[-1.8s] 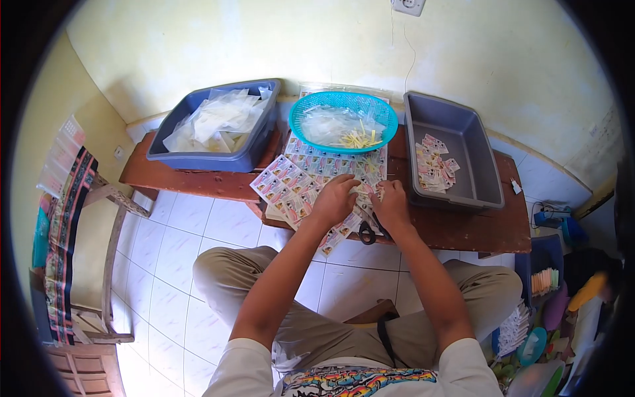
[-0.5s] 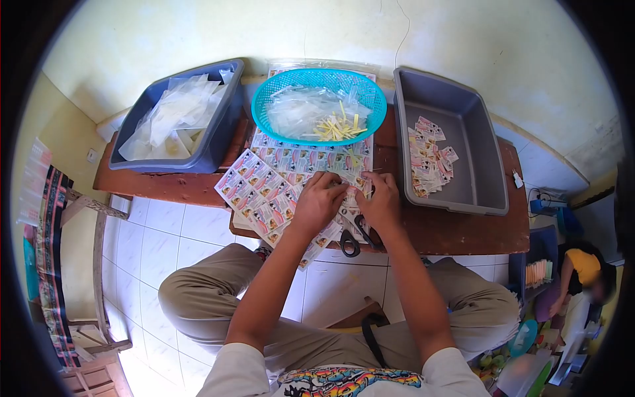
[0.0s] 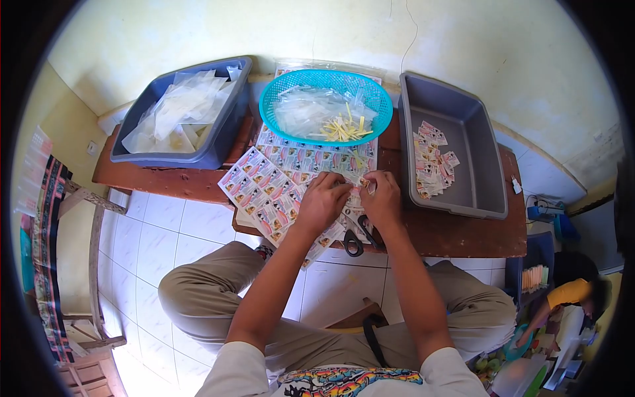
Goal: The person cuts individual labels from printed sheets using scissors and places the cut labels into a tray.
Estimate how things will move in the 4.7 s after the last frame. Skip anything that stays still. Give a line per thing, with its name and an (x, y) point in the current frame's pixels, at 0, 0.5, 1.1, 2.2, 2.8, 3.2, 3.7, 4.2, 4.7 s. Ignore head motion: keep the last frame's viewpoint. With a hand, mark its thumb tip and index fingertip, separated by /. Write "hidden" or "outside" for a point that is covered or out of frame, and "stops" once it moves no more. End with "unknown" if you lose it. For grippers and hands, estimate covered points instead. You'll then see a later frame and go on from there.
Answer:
black-handled scissors: (355, 229) (355, 229) (355, 229) (355, 229) (355, 229) (347, 224) (356, 211) (369, 208) (366, 208)
small stack of printed labels: (357, 190) (354, 178) (341, 187) (350, 181) (335, 187) (330, 181) (327, 175) (327, 160) (335, 165)
left hand: (348, 194)/(350, 186) (346, 191)/(348, 169) (337, 203)/(338, 175) (343, 195)/(344, 178) (328, 201)/(327, 184) (329, 193)/(325, 177) (328, 188)/(322, 172) (327, 173)/(322, 157) (332, 178)/(330, 163)
right hand: (363, 188)/(368, 178) (363, 175)/(366, 172) (355, 176)/(352, 162) (355, 181)/(356, 167) (354, 204)/(357, 188) (354, 242)/(352, 209) (364, 236)/(362, 202) (358, 246)/(369, 196) (358, 241)/(361, 193)

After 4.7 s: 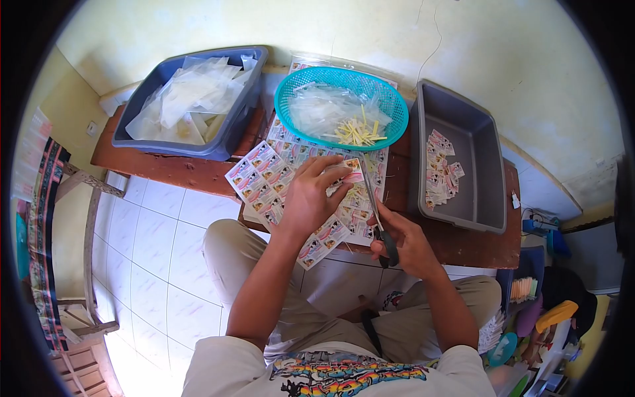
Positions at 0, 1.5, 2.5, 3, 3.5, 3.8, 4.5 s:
small stack of printed labels: (351, 172) (360, 180) (362, 182) stops
left hand: (348, 184)/(347, 169) (355, 192)/(356, 179) unknown

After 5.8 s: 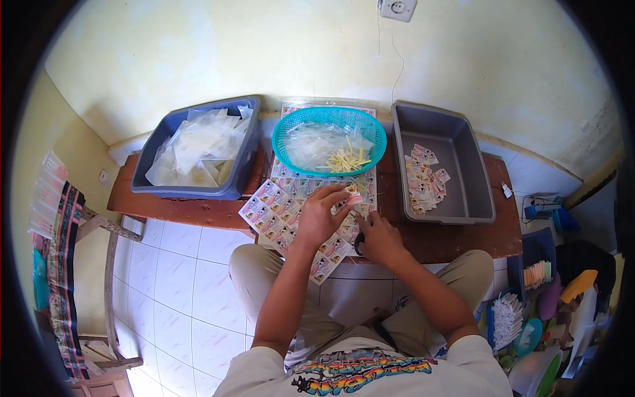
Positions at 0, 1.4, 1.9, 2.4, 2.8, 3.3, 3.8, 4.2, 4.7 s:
small stack of printed labels: (351, 197) (361, 197) (355, 193) (357, 189) (347, 190) (348, 186) (342, 184) (335, 182) (342, 184)
left hand: (350, 206)/(348, 194) (353, 206)/(354, 193) (345, 200)/(343, 190) (351, 202)/(350, 192) (344, 199)/(343, 190) (346, 197)/(344, 188) (340, 194)/(338, 185) (335, 192)/(332, 183) (341, 196)/(338, 185)
right hand: (367, 240)/(359, 216) (364, 191)/(360, 185) (358, 197)/(360, 182) (361, 196)/(361, 184) (365, 237)/(367, 213) (367, 244)/(366, 218) (374, 245)/(374, 214) (370, 253)/(373, 216) (363, 251)/(364, 213)

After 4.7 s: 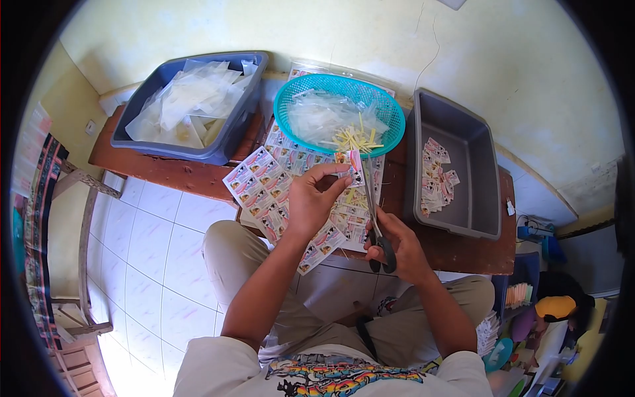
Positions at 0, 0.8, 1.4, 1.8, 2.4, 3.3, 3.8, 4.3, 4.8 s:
small stack of printed labels: (350, 168) (357, 173) (356, 174) (357, 174) (355, 176) (356, 180) (362, 183) stops
left hand: (347, 181)/(345, 168) (353, 187)/(352, 174) (353, 188)/(352, 175) (354, 188)/(352, 175) (353, 191)/(352, 178) (353, 194)/(352, 181) (359, 196)/(357, 183) stops

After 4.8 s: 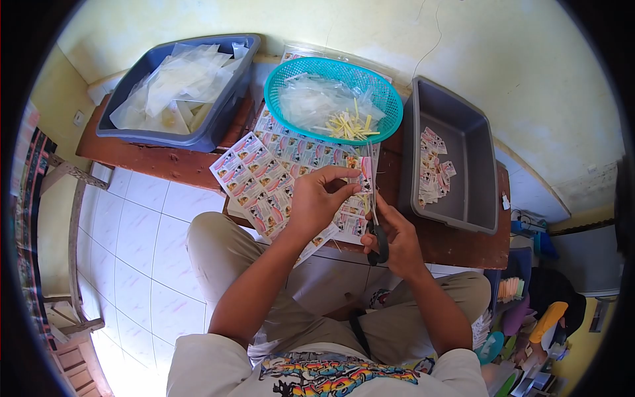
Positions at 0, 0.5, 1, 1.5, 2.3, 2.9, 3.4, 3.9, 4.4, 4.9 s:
black-handled scissors: (374, 208) (375, 209) (377, 209) (376, 209) (377, 210) (376, 210) (369, 209) (362, 208) (364, 216) (367, 220)
small stack of printed labels: (361, 175) (362, 175) (363, 178) (364, 178) (364, 180) (364, 181) (352, 181) (349, 182) (353, 187) (365, 196)
left hand: (357, 189)/(355, 174) (358, 188)/(356, 174) (357, 193)/(357, 179) (358, 193)/(357, 178) (359, 195)/(359, 180) (360, 195)/(358, 182) (347, 192)/(346, 180) (344, 187)/(345, 165) (343, 180)/(349, 165) (361, 188)/(375, 182)
right hand: (358, 239)/(371, 192) (358, 241)/(372, 193) (361, 240)/(374, 192) (360, 236)/(374, 192) (361, 236)/(375, 192) (361, 236)/(374, 194) (353, 234)/(372, 196) (360, 231)/(365, 192) (368, 223)/(374, 190) (373, 192)/(368, 179)

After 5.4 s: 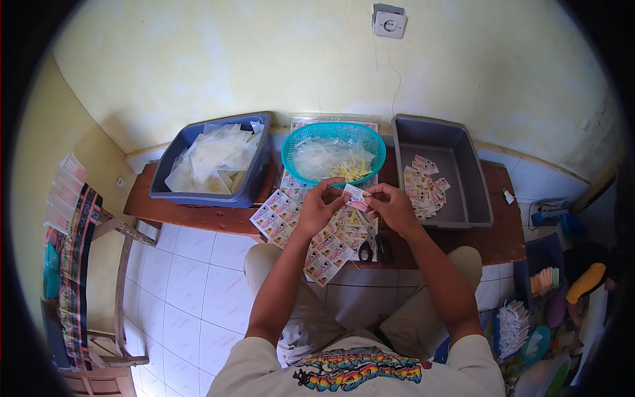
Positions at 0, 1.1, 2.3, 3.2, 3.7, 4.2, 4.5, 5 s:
black-handled scissors: (371, 236) (371, 236) (368, 228) (367, 226) (360, 225) stops
small stack of printed labels: (355, 198) (353, 205) (347, 206) (340, 195) stops
left hand: (348, 199)/(343, 181) (348, 210)/(344, 194) (346, 211)/(346, 204) (341, 205)/(337, 195) stops
right hand: (366, 200)/(366, 196) (361, 209)/(363, 201) (370, 250)/(374, 226) (360, 252)/(368, 217) (358, 252)/(360, 214) stops

